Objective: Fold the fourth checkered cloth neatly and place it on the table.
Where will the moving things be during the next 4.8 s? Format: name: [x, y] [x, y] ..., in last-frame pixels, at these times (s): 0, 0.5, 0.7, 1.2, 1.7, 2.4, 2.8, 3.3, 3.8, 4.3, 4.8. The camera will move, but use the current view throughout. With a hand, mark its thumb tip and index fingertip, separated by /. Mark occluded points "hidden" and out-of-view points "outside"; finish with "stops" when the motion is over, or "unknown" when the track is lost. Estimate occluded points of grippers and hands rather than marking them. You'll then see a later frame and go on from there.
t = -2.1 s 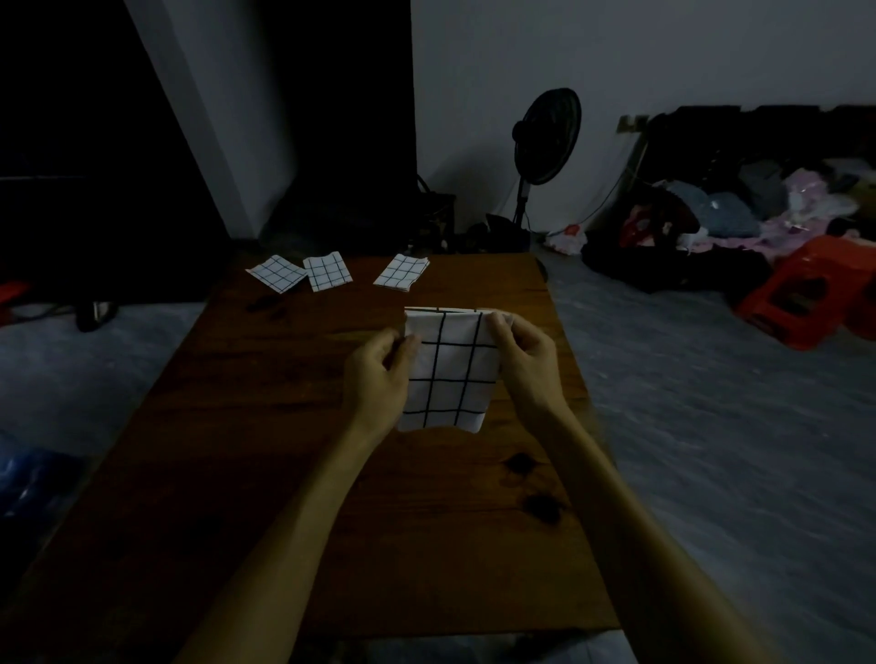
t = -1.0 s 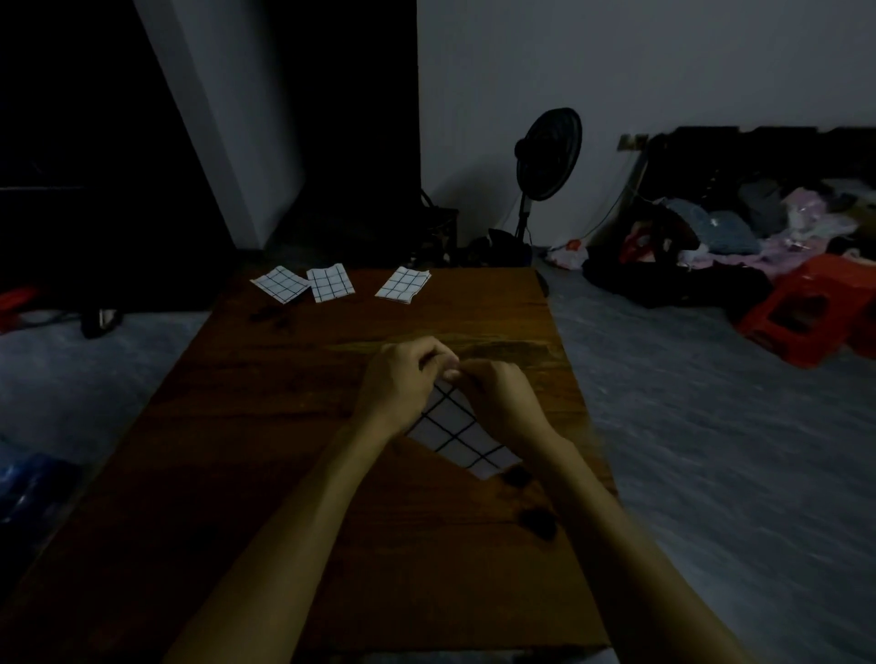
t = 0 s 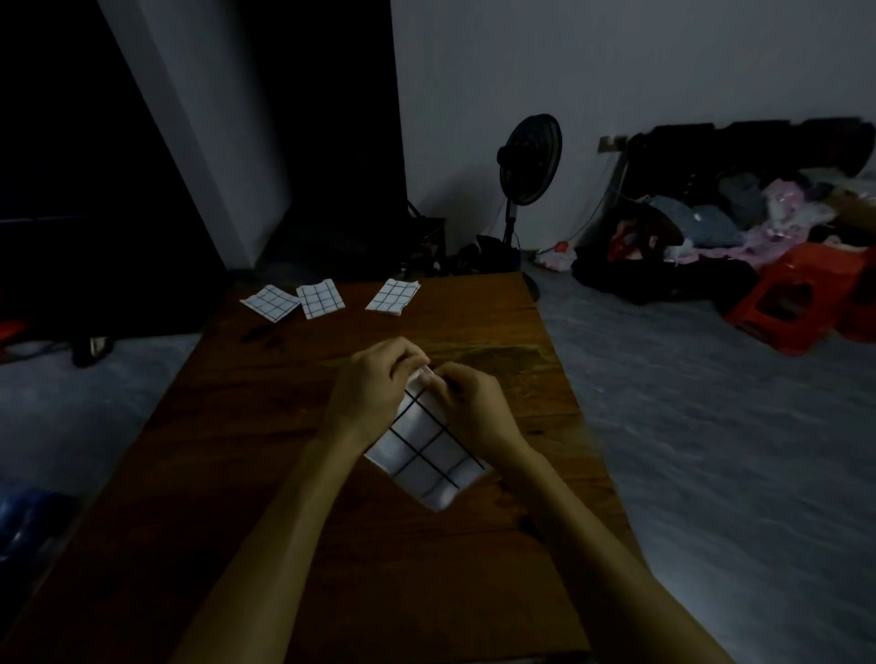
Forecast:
white checkered cloth: [427, 441] [422, 427] [413, 424] [374, 475] [375, 454] [539, 528] [791, 562] outside [862, 324] [743, 251] [670, 191]
left hand: [421, 359]/[425, 364] [399, 344]/[402, 344] [374, 344]/[379, 343] [389, 392]/[394, 385] [338, 435]/[337, 436] [506, 522]/[505, 523] [747, 548]/[738, 538] outside [818, 323]/[814, 320] [722, 255]/[715, 250] [658, 196]/[654, 193]
right hand: [424, 376]/[419, 386] [463, 403]/[468, 413] [474, 428]/[490, 444] [389, 433]/[388, 434] [403, 432]/[397, 431] [572, 537]/[574, 516] [842, 581]/[838, 554] outside outside [768, 247]/[760, 242] [684, 185]/[677, 183]

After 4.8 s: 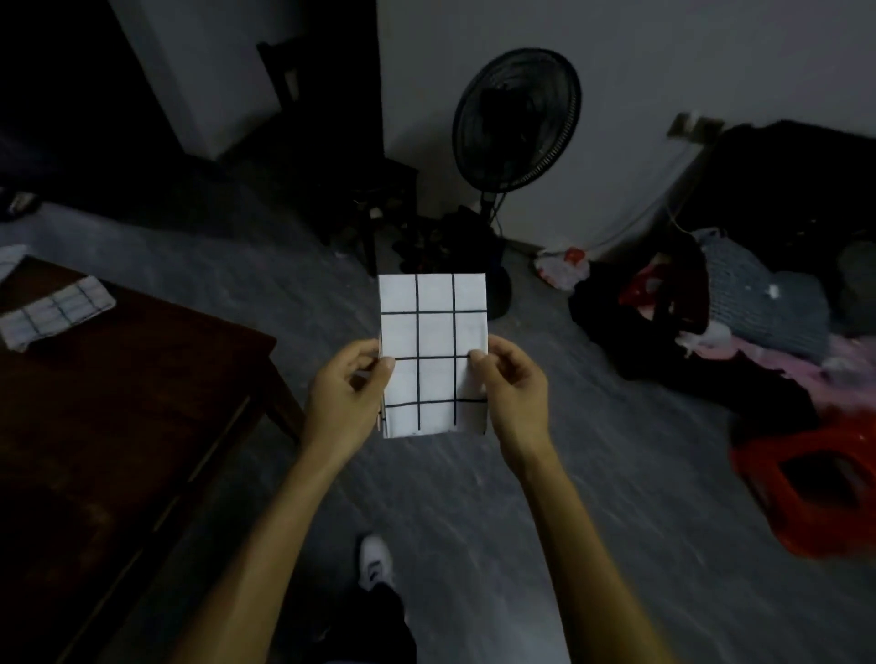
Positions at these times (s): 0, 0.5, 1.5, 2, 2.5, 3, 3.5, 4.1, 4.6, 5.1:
white checkered cloth: [434, 355] [366, 197] [197, 141] [85, 201] [113, 314] [143, 354] [146, 364] stops
left hand: [389, 358]/[389, 347] [330, 195]/[326, 186] [182, 129]/[165, 124] [71, 200]/[40, 204] [126, 313]/[115, 330] [146, 358]/[141, 376] [147, 369]/[145, 389] [138, 365]/[136, 380] [51, 310]/[41, 330] [58, 323]/[56, 345]
right hand: [477, 353]/[473, 337] [387, 183]/[383, 176] [210, 129]/[202, 125] [84, 180]/[68, 184] [74, 287]/[63, 304] [116, 333]/[98, 352] [118, 348]/[103, 366] [112, 345]/[96, 362] [34, 300]/[9, 309] [30, 317]/outside

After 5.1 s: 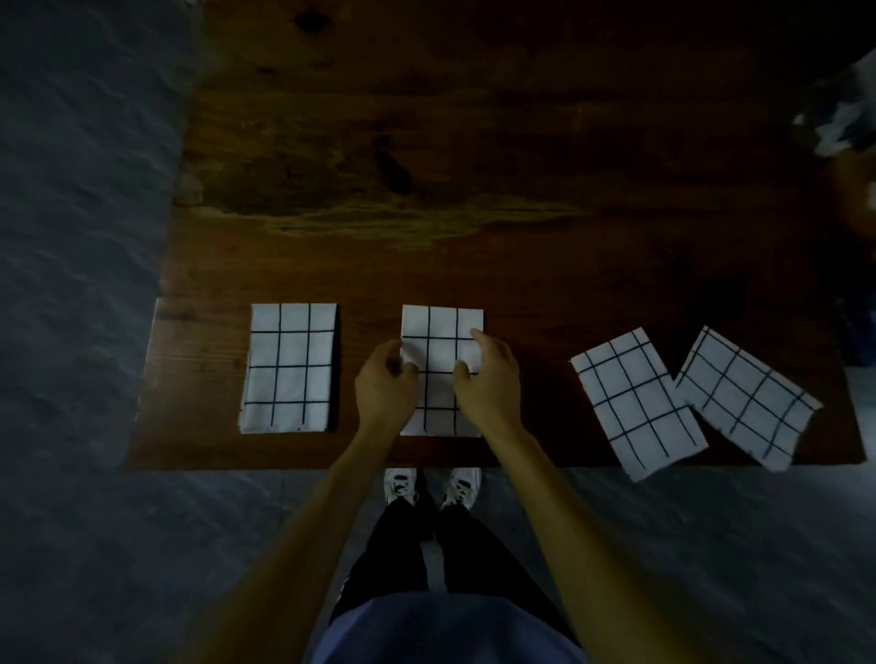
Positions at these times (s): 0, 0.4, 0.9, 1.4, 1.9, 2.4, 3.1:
white checkered cloth: [638, 403] [638, 403] [633, 400] [628, 400] [597, 372] stops
white checkered cloth: [746, 397] [746, 397] [746, 397] [746, 397] [746, 397] [746, 397] [733, 384]
left hand: [410, 363]/[397, 339] [443, 359]/[438, 334] [627, 385]/[607, 370] [621, 376]/[581, 356] [593, 335]/[558, 309] [680, 377]/[657, 352] [748, 357]/[720, 342]
right hand: [460, 359]/[476, 327] [512, 361]/[524, 334] [665, 392]/[670, 367] [649, 373]/[651, 339] [622, 355]/[623, 321] [705, 369]/[711, 340] [776, 373]/[768, 345]

